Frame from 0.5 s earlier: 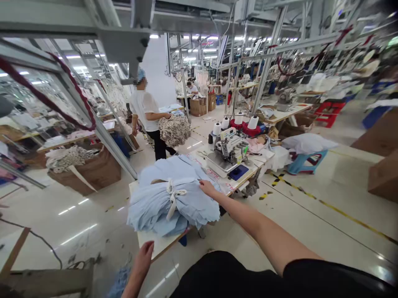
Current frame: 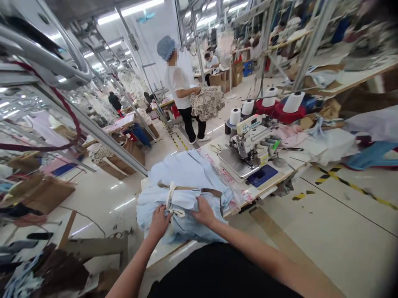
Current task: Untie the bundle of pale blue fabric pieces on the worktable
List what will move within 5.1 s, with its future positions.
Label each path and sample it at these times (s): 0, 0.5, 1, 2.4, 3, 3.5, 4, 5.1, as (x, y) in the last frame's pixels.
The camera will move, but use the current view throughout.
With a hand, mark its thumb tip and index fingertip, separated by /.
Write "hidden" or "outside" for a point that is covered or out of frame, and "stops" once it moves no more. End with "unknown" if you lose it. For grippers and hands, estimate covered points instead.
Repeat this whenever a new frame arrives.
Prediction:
tied bundle of pale blue fabric pieces: (177, 211) (178, 210) (176, 205) (167, 213) (166, 215) (171, 217) (171, 226) (117, 235)
left hand: (170, 213)/(167, 208) (171, 230)/(167, 224) (173, 231)/(169, 226) (177, 227)/(180, 225) (177, 226)/(179, 225) (172, 218)/(157, 220) (193, 224)/(182, 221) (150, 225)/(147, 220)
right hand: (193, 211)/(195, 200) (194, 200)/(192, 192) (202, 198)/(200, 196) (194, 205)/(191, 203) (198, 200)/(197, 197) (194, 216)/(185, 199) (209, 202)/(199, 194) (153, 214)/(154, 215)

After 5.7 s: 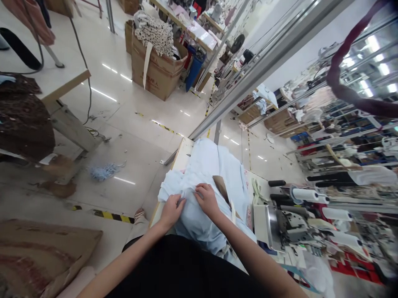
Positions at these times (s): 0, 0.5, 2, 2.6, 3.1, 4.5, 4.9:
tied bundle of pale blue fabric pieces: (204, 217) (204, 217) (204, 216) (206, 208) (202, 207) (217, 235) (223, 232)
left hand: (184, 200)/(183, 202) (184, 199)/(181, 203) (183, 195)/(183, 195) (183, 205)/(182, 203) (185, 188)/(183, 187) (216, 233)/(216, 224) (238, 246)/(248, 241)
right hand: (196, 193)/(195, 194) (196, 193)/(196, 189) (199, 197)/(199, 198) (209, 229)/(205, 221) (248, 243)/(247, 237) (246, 264)/(243, 260) (246, 257)/(243, 259)

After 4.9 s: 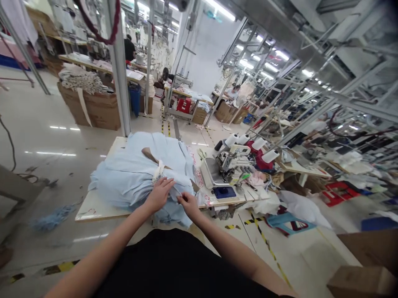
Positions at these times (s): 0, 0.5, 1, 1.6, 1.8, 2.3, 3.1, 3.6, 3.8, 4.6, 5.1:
tied bundle of pale blue fabric pieces: (146, 184) (155, 182) (157, 180) (160, 178) (160, 178) (161, 178) (159, 178) (156, 179) stops
left hand: (167, 190)/(176, 183) (175, 181)/(171, 184) (177, 182)/(172, 184) (177, 184)/(172, 186) (176, 184)/(172, 186) (166, 187)/(167, 191) (157, 188)/(159, 188) (155, 192)/(156, 184) (156, 194)/(155, 185) (161, 199)/(157, 199) (162, 199)/(158, 198)
right hand: (176, 196)/(179, 201) (190, 180)/(187, 182) (183, 178)/(182, 180) (182, 182)/(182, 183) (182, 184)/(183, 184) (171, 192)/(168, 192) (164, 197)/(165, 192) (166, 197)/(163, 196) (167, 199)/(163, 198) (167, 202)/(161, 202) (165, 194)/(162, 194)

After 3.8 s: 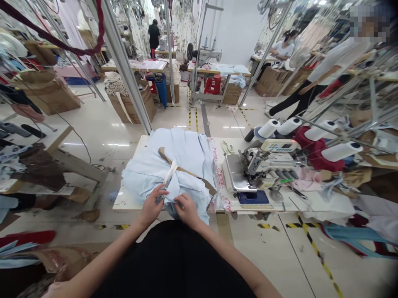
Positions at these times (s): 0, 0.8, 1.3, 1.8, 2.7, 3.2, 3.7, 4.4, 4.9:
left hand: (164, 199)/(165, 189) (169, 205)/(168, 201) (168, 206)/(169, 201) (168, 196)/(169, 198) (172, 196)/(175, 196) (181, 193)/(176, 197) (177, 195)/(172, 197) (168, 189)/(164, 194) (170, 190)/(168, 194)
right hand: (176, 203)/(173, 202) (177, 207)/(171, 206) (175, 198)/(173, 197) (175, 201)/(172, 199) (193, 191)/(191, 190) (180, 201)/(177, 200) (202, 182)/(203, 183) (206, 177)/(205, 183) (213, 179)/(202, 187)

